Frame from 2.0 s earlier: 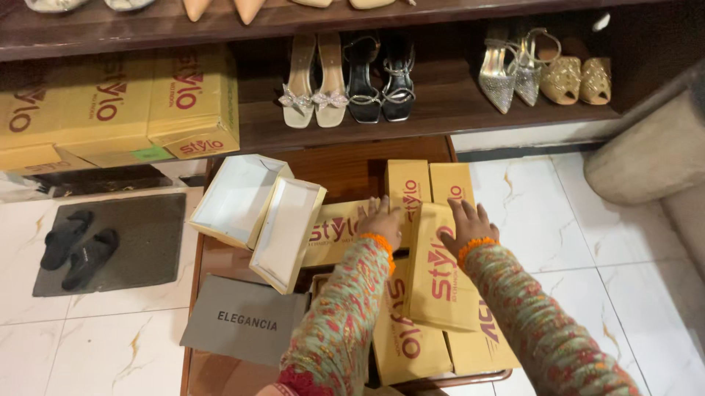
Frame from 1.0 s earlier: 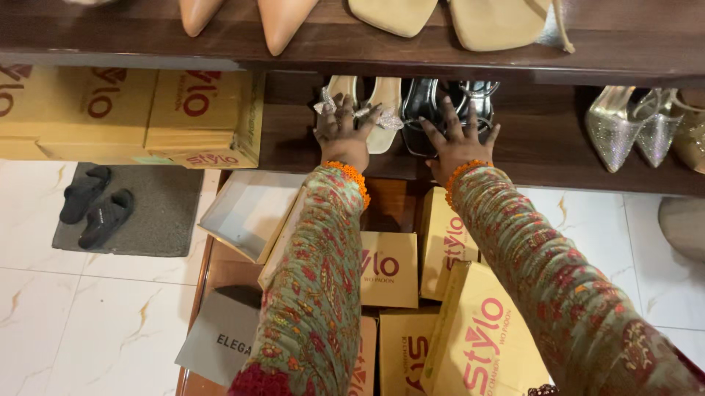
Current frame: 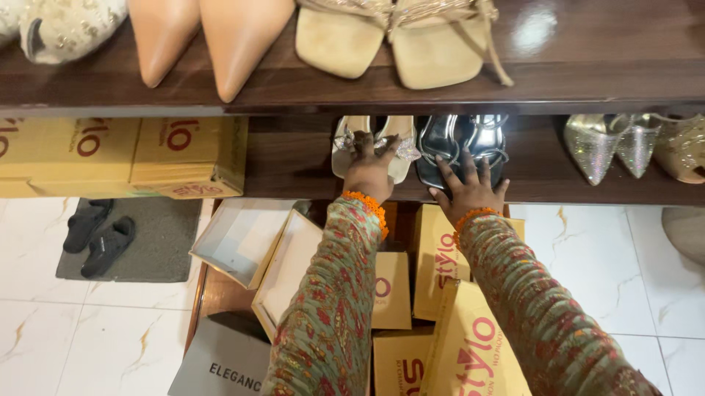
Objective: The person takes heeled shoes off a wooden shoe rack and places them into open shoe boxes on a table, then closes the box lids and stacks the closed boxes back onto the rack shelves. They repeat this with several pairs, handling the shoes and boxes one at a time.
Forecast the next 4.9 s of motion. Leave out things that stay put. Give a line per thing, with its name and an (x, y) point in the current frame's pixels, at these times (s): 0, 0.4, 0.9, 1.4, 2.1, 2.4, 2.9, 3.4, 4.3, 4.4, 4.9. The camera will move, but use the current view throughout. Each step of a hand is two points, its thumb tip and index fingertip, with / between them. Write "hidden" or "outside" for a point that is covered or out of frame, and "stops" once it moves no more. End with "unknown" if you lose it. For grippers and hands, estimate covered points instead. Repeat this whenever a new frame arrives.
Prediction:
pair of cream sandals with sparkly bows: (374, 146) (420, 150) (432, 139) stops
pair of black strappy sandals: (463, 148) (516, 152) (526, 147) stops
Stylo shoe box with yellow sticker: (479, 352) (479, 352) (478, 364) (456, 356) (314, 195) (285, 173) (270, 149) stops
Stylo shoe box with white tissue paper: (401, 367) (401, 367) (401, 367) (401, 367) (401, 367) (401, 367) (401, 367) (401, 367) (401, 367) (417, 372) (418, 378)
left hand: (388, 180)/(398, 137) (435, 190)/(442, 141) (456, 309)/(420, 265) (444, 350)/(425, 318) (306, 207)/(254, 163) (320, 239)/(275, 167) (306, 190)/(308, 148) (347, 251)/(366, 212) (400, 384)/(381, 363) outside/(386, 377) outside/(402, 389)
right hand: (429, 191)/(438, 157) (472, 195)/(488, 159) (528, 292)/(541, 306) (468, 323)/(463, 314) (334, 171)/(347, 136) (323, 158)/(340, 131) (321, 168)/(330, 149) (415, 271)/(424, 260) outside/(454, 385) outside/(452, 392) outside/(456, 367)

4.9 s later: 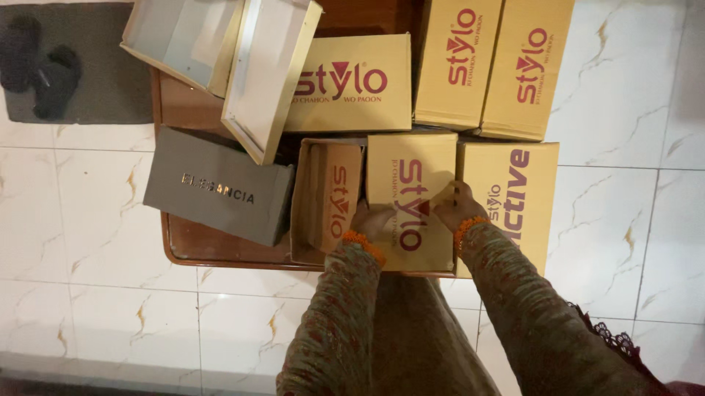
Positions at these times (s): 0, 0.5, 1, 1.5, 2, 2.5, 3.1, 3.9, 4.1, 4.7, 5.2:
Stylo shoe box with white tissue paper: (411, 202) (418, 220) (499, 225) (519, 110) (566, 98) (541, 102) (526, 93) stops
left hand: (400, 205)/(394, 202) (489, 179)/(483, 148) (678, 234)/(651, 180) (416, 72)/(399, 37) (469, 107)/(462, 72) (454, 152)/(442, 123) (439, 158)/(432, 140) outside outside (199, 205)/(117, 82) (157, 299)/(122, 254)
right hand: (433, 202)/(455, 177) (482, 132)/(460, 137) (690, 103)/(640, 123) outside/(675, 55) outside (673, 56)/outside (548, 137)/(567, 92) outside outside (357, 191)/(423, 73) (306, 301)/(331, 254)

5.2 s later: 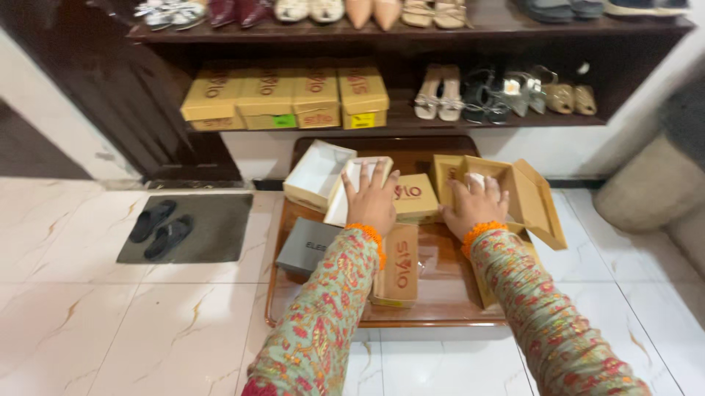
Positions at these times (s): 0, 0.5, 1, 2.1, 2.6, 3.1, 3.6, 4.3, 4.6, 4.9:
silver bow mule with pink stuffing: (157, 13) (157, 13) (157, 13) (157, 13) (157, 13) outside (160, 5) (132, 54) (114, 78) (117, 133)
silver bow mule: (188, 13) (188, 13) (188, 13) (188, 13) (188, 13) (193, 3) (194, 6) (191, 48) (173, 67) (163, 134)
left hand: (386, 206)/(394, 173) (198, 194)/(198, 160) (147, 193)/(142, 161) (178, 81)/(176, 56) (184, 33)/(170, 4) (181, 36)/(165, 7) (174, 43)/(161, 20) (119, 57)/(120, 58) (100, 80)/(100, 80) (123, 142)/(115, 136)
right hand: (441, 210)/(450, 184) (214, 187)/(202, 154) (149, 183)/(128, 148) (212, 70)/(209, 47) (189, 32)/(188, 4) (189, 36)/(194, 10) (182, 45)/(193, 19) (191, 51)/(195, 51) (176, 70)/(177, 72) (151, 156)/(166, 144)

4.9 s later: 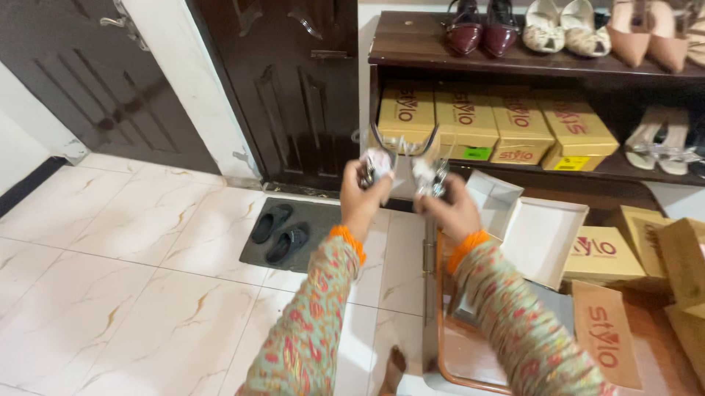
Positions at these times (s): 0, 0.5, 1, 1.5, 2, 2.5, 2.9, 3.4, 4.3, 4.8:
silver bow mule with pink stuffing: (376, 163) (499, 225) (671, 264) outside outside (672, 243) (666, 257) (668, 257) outside outside
silver bow mule: (428, 171) (524, 241) outside outside outside outside (684, 279) (688, 281) (684, 269) (684, 269)
left hand: (391, 175)/(373, 165) (495, 281)/(494, 254) (678, 322)/(671, 289) outside outside/(701, 246) (683, 275)/(670, 256) (682, 287)/(660, 270) (684, 287)/(661, 273) outside (702, 273)/(690, 265)
right hand: (425, 195)/(432, 182) (511, 302)/(527, 266) outside outside outside outside (693, 301)/(684, 296) (690, 292)/(697, 290) outside outside

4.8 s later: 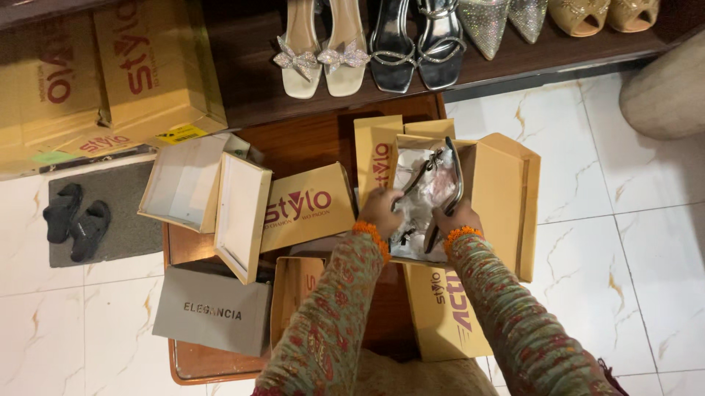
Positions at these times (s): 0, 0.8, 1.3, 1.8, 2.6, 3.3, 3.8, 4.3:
left hand: (405, 208)/(404, 193) (393, 236)/(396, 208) (395, 234)/(398, 208) (401, 228)/(405, 209) (382, 261)/(381, 238) (395, 276)/(402, 257) (443, 241)/(438, 227) (524, 268)/(504, 198)
right hand: (434, 211)/(456, 210) (419, 221)/(457, 215) (434, 225)/(456, 198) (490, 249)/(509, 246) (477, 271)/(467, 265) (478, 267)/(481, 268) (435, 268)/(446, 258) (417, 276)/(422, 262)

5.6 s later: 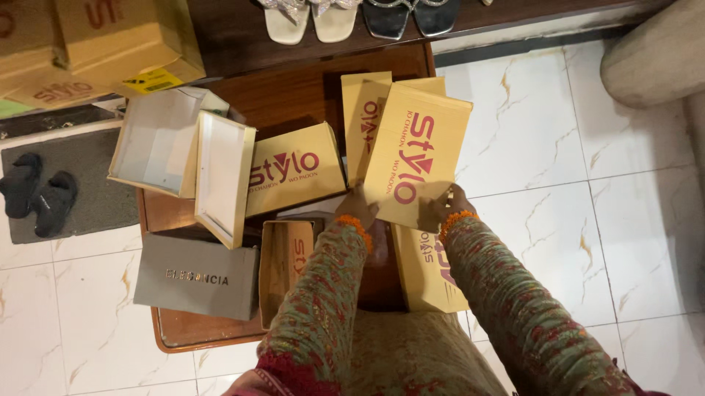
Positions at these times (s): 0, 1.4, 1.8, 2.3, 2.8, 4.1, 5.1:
Stylo shoe box with white tissue paper: (416, 157) (418, 183) (413, 187) (420, 183) stops
Stylo shoe box with plastic wrap: (292, 168) (292, 168) (292, 168) (292, 168) (292, 168) (272, 161) (302, 136)
left hand: (380, 202)/(360, 175) (391, 225)/(367, 188) (347, 204)/(347, 165) (287, 205)/(289, 169) (282, 231)/(271, 198) (271, 167)/(279, 136) (183, 134)/(211, 129)
right hand: (426, 202)/(454, 184) (418, 213)/(438, 192) (413, 210)/(425, 180) (377, 214)/(378, 191) (352, 218)/(353, 197) (355, 195)/(359, 173) (390, 166)/(420, 147)

